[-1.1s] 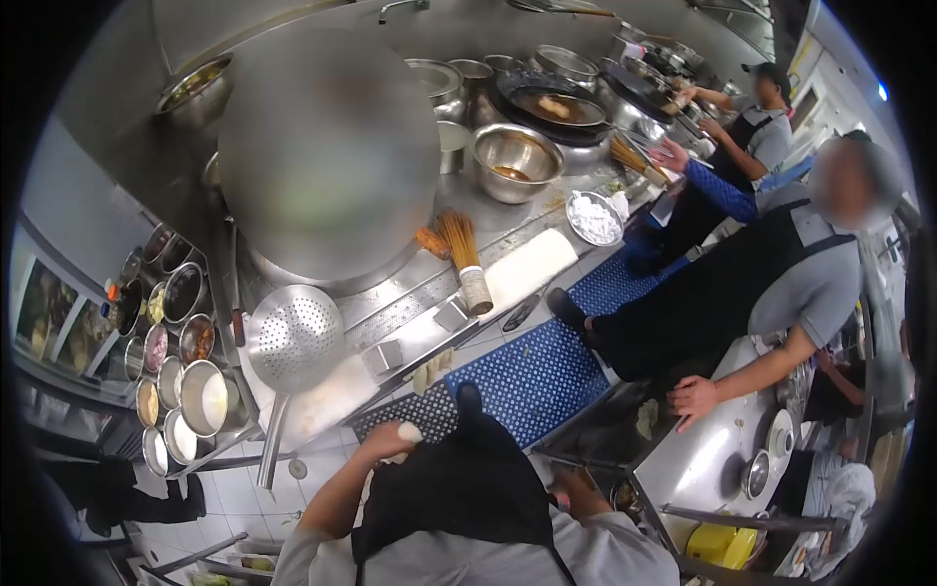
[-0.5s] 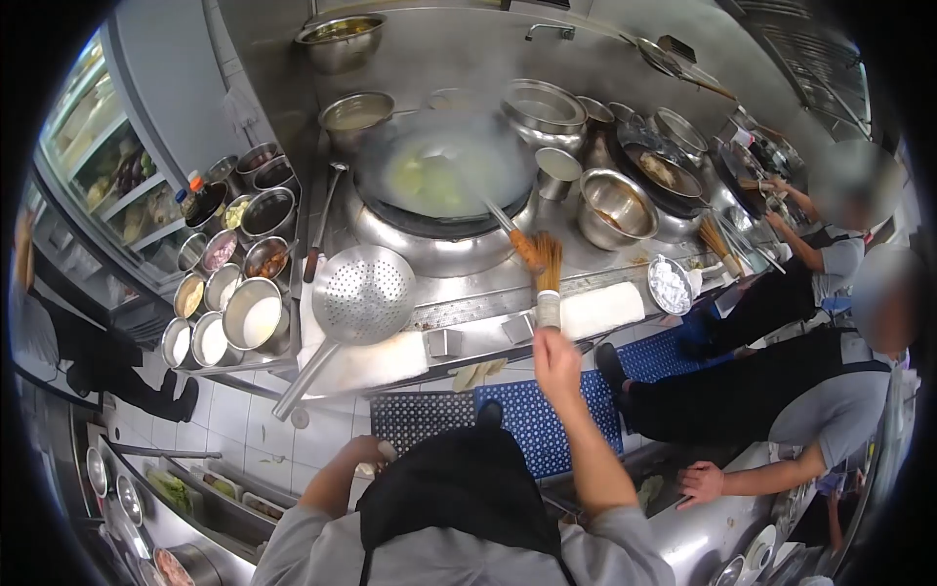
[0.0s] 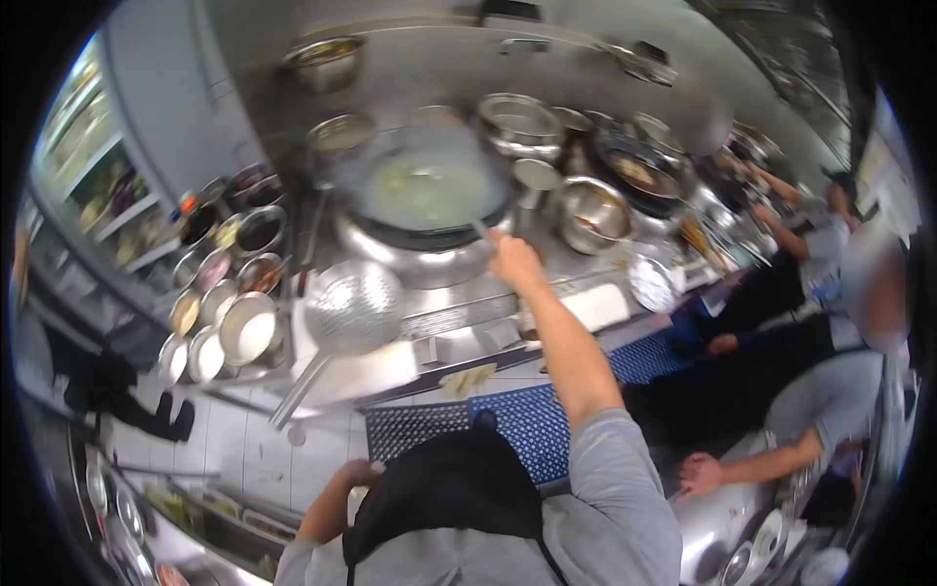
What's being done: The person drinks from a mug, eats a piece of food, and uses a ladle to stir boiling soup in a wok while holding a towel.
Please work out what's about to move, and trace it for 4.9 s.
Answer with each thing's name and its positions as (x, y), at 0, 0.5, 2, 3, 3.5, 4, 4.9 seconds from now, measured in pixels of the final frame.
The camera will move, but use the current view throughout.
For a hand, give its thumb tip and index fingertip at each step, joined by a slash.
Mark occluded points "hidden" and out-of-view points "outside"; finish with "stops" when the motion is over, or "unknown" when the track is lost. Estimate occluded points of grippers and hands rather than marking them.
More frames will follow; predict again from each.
long metal ladle with wooden handle: (482, 230) (571, 306) (562, 313) (562, 313) (562, 313) (564, 294) (500, 234)
bunched white towel: (366, 481) (399, 440) (426, 450) (412, 463) (445, 449) (462, 393) (423, 392)
left hand: (384, 477)/(370, 471) (402, 452)/(396, 438) (421, 462)/(418, 445) (416, 471)/(411, 455) (447, 462)/(450, 450) (475, 406)/(477, 388) (439, 403)/(437, 387)
right hand: (493, 259)/(494, 232) (564, 380)/(579, 354) (620, 508)/(624, 509) (619, 505)/(622, 505) (618, 459)/(616, 462) (560, 354)/(566, 350) (531, 234)/(518, 246)

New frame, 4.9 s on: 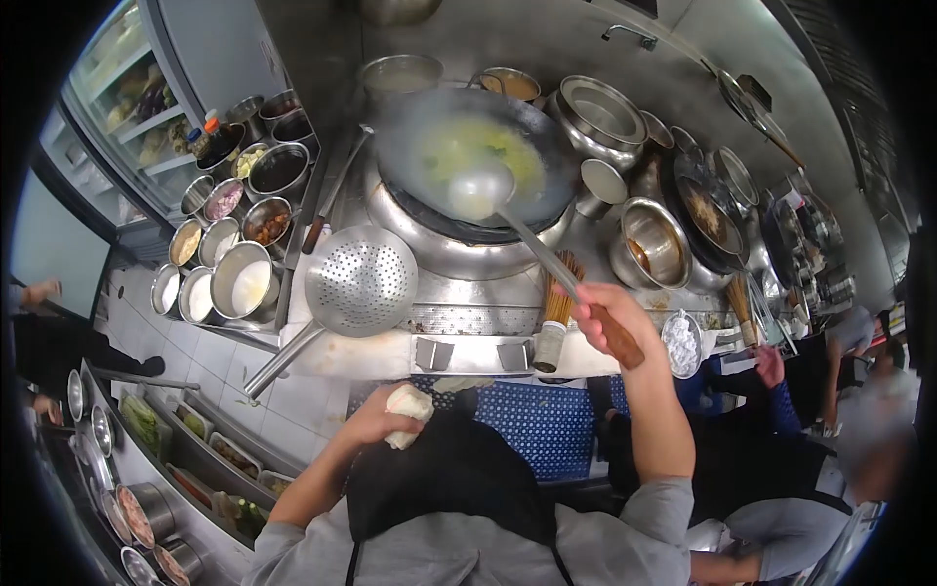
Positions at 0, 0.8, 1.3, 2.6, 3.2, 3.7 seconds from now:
long metal ladle with wooden handle: (545, 258) (615, 339) (597, 296) (582, 272) (509, 179) (553, 219)
bunched white towel: (407, 412) (428, 343) (479, 235) (418, 395) (408, 405) (473, 249)
left hand: (420, 430)/(423, 408) (443, 327)/(443, 324) (472, 206)/(485, 218) (427, 392)/(449, 390) (414, 398)/(438, 393) (455, 217)/(479, 234)
right hand: (581, 282)/(561, 288) (605, 399)/(599, 392) (580, 373)/(596, 342) (629, 364)/(632, 317) (527, 237)/(534, 212) (595, 295)/(595, 259)

